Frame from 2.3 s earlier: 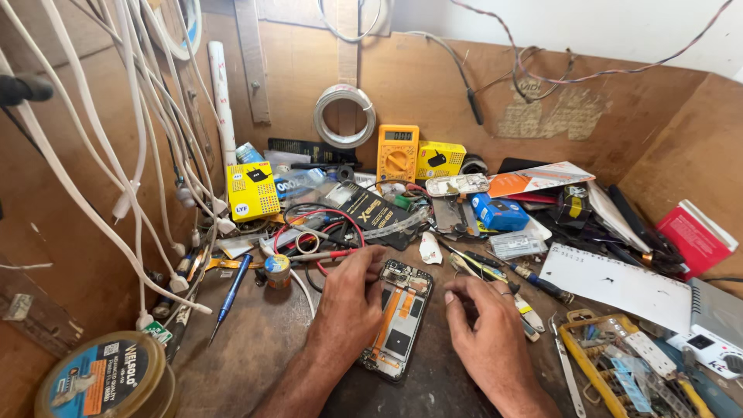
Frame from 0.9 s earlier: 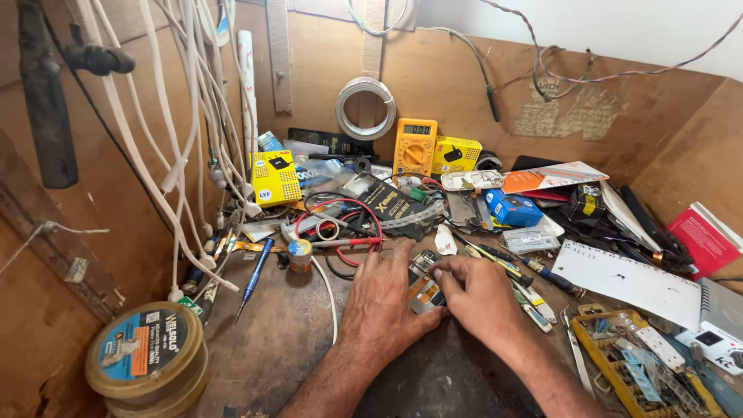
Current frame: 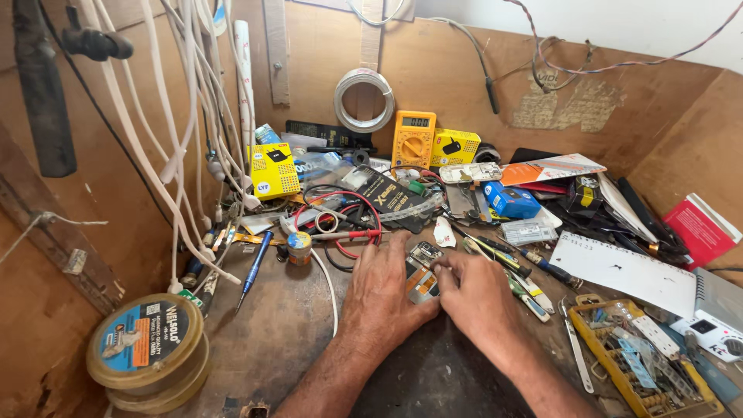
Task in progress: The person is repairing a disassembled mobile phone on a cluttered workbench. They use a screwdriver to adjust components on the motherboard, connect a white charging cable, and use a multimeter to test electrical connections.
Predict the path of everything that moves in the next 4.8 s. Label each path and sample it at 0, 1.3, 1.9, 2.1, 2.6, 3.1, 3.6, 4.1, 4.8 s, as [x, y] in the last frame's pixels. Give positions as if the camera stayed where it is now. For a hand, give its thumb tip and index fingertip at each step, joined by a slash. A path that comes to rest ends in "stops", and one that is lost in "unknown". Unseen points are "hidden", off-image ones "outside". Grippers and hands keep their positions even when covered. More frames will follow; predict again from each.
green and white toothbrush: [513, 286] [513, 286] [513, 286] [513, 286] [513, 286] [513, 286] [506, 268] [505, 281] [495, 275]
left hand: [433, 305]/[407, 234] [433, 305]/[405, 234] [433, 306]/[408, 237] [434, 300]/[409, 249] [432, 301]/[415, 249] [433, 302]/[423, 253] [440, 300]/[427, 267] [438, 304]/[436, 250] [435, 301]/[424, 279]
right hand: [443, 273]/[443, 269] [447, 282]/[443, 272] [437, 284]/[433, 282] [440, 297]/[433, 284] [446, 278]/[437, 259] [446, 285]/[434, 270] [502, 270]/[514, 258] [505, 282]/[510, 275] [490, 275]/[491, 264]

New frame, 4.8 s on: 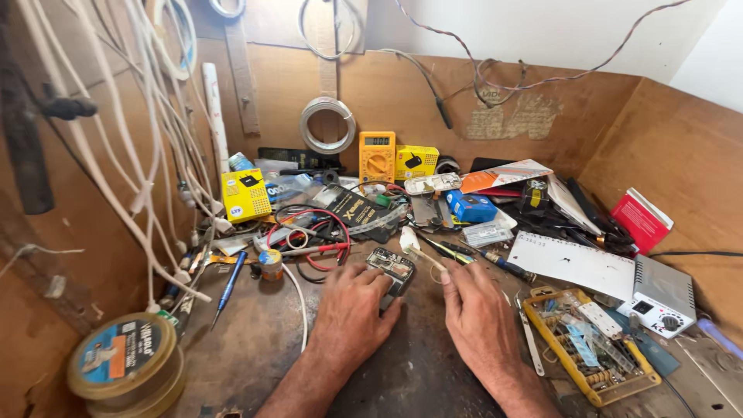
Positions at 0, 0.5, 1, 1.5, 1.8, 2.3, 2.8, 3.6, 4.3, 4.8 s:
green and white toothbrush: [450, 276] [456, 273] [434, 249] [438, 249] [438, 249] [432, 249] [434, 253] [437, 251] [419, 290] [440, 301]
right hand: [446, 277]/[448, 267] [441, 273]/[448, 275] [422, 266]/[429, 269] [424, 267]/[426, 273] [425, 266]/[431, 271] [420, 268]/[424, 270] [418, 270]/[427, 274] [420, 266]/[427, 271] [422, 295]/[414, 272] [433, 305]/[417, 278]

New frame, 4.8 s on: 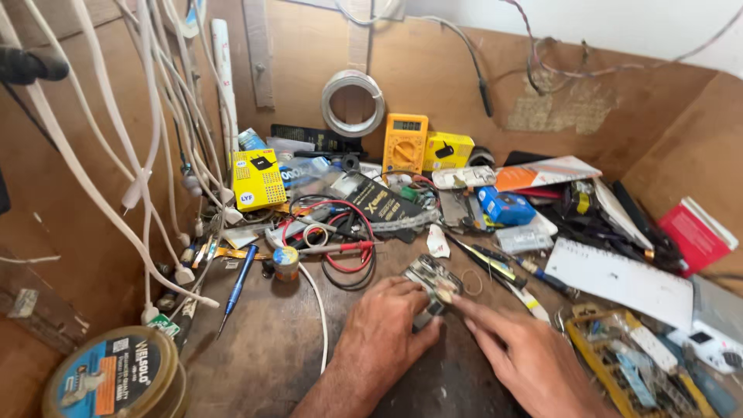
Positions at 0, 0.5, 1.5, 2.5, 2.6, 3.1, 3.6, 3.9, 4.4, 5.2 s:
green and white toothbrush: [478, 318] [455, 300] [484, 317] [466, 304] [475, 310] [445, 293] [476, 308] [449, 293] [518, 319] [476, 301]
left hand: [436, 326]/[425, 305] [436, 323]/[426, 304] [440, 323]/[427, 302] [433, 313]/[421, 296] [430, 317]/[416, 303] [429, 313]/[419, 297] [432, 309]/[420, 294] [427, 312]/[419, 293] [436, 318]/[418, 305] [434, 313]/[421, 296]
right hand: [469, 321]/[450, 287] [454, 305]/[441, 278] [465, 311]/[452, 285] [459, 308]/[443, 279] [459, 302]/[446, 281] [443, 295]/[428, 266] [464, 307]/[448, 280] [448, 300]/[436, 273] [491, 307]/[487, 287] [472, 309]/[454, 285]

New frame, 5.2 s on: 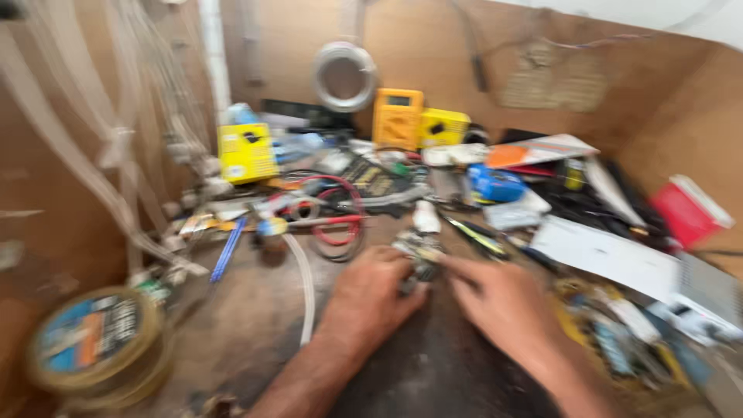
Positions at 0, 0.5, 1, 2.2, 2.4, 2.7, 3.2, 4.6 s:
green and white toothbrush: [462, 278] [440, 267] [464, 285] [462, 286] [447, 272] [479, 293] [444, 272] [469, 292]
right hand: [458, 286]/[441, 263] [437, 273]/[423, 250] [459, 290]/[443, 260] [454, 288]/[436, 257] [451, 280]/[435, 254] [464, 291]/[449, 263] [446, 281]/[432, 254] [453, 281]/[439, 255]

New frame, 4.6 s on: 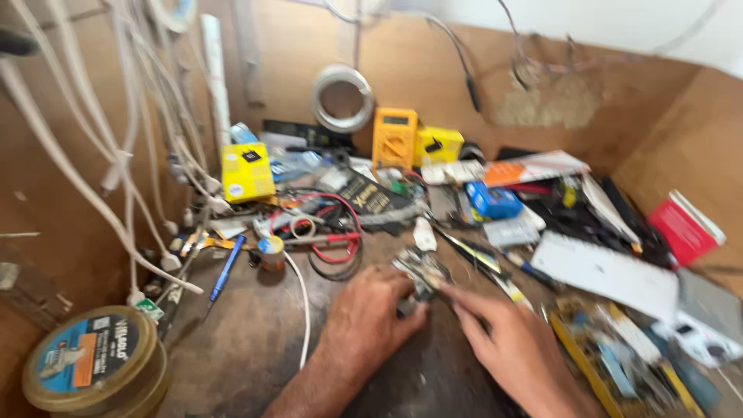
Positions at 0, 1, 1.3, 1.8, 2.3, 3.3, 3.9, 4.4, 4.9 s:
disassembled mobile phone: [409, 290] [402, 285] [398, 285] [400, 281] [396, 285] [395, 288] [404, 259] [401, 264] [398, 266]
green and white toothbrush: [468, 311] [430, 283] [449, 293] [431, 278] [495, 278] [487, 278] [492, 292] stops
left hand: [423, 309]/[411, 293] [413, 305]/[404, 282] [412, 303]/[400, 284] [412, 299]/[400, 283] [419, 285]/[394, 239] [413, 276]/[395, 253] [393, 250]/[381, 200] [393, 256]/[384, 210] [392, 258]/[382, 211]
right hand: [452, 301]/[437, 274] [434, 290]/[418, 264] [444, 295]/[433, 274] [431, 285]/[417, 262] [487, 276]/[491, 256] [477, 282]/[489, 268] [437, 285]/[435, 254] [418, 258]/[414, 226] [409, 264]/[400, 230]

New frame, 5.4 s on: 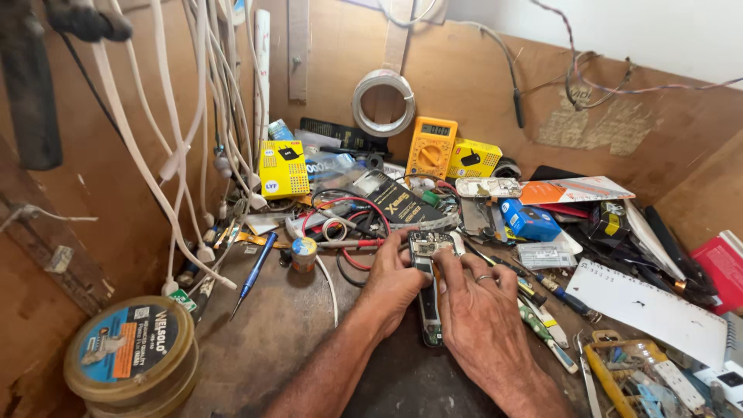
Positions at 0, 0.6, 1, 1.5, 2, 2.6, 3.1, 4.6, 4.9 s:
disassembled mobile phone: [434, 289] [443, 293] [442, 293] [441, 293] [440, 297] [439, 299] [439, 304] stops
left hand: [428, 280]/[421, 230] [432, 261]/[420, 234] [430, 264]/[421, 233] [441, 266]/[421, 234] [441, 269]/[418, 238] [432, 267]/[419, 238] [434, 272]/[422, 240] [434, 274]/[428, 242] [433, 276]/[428, 245]
right hand: [444, 291]/[442, 254] [481, 289]/[481, 271] [468, 291]/[463, 264] [465, 291]/[460, 264] [472, 289]/[469, 264] [463, 295]/[458, 264] [466, 295]/[467, 270] [462, 277]/[460, 253] [457, 280]/[450, 248]

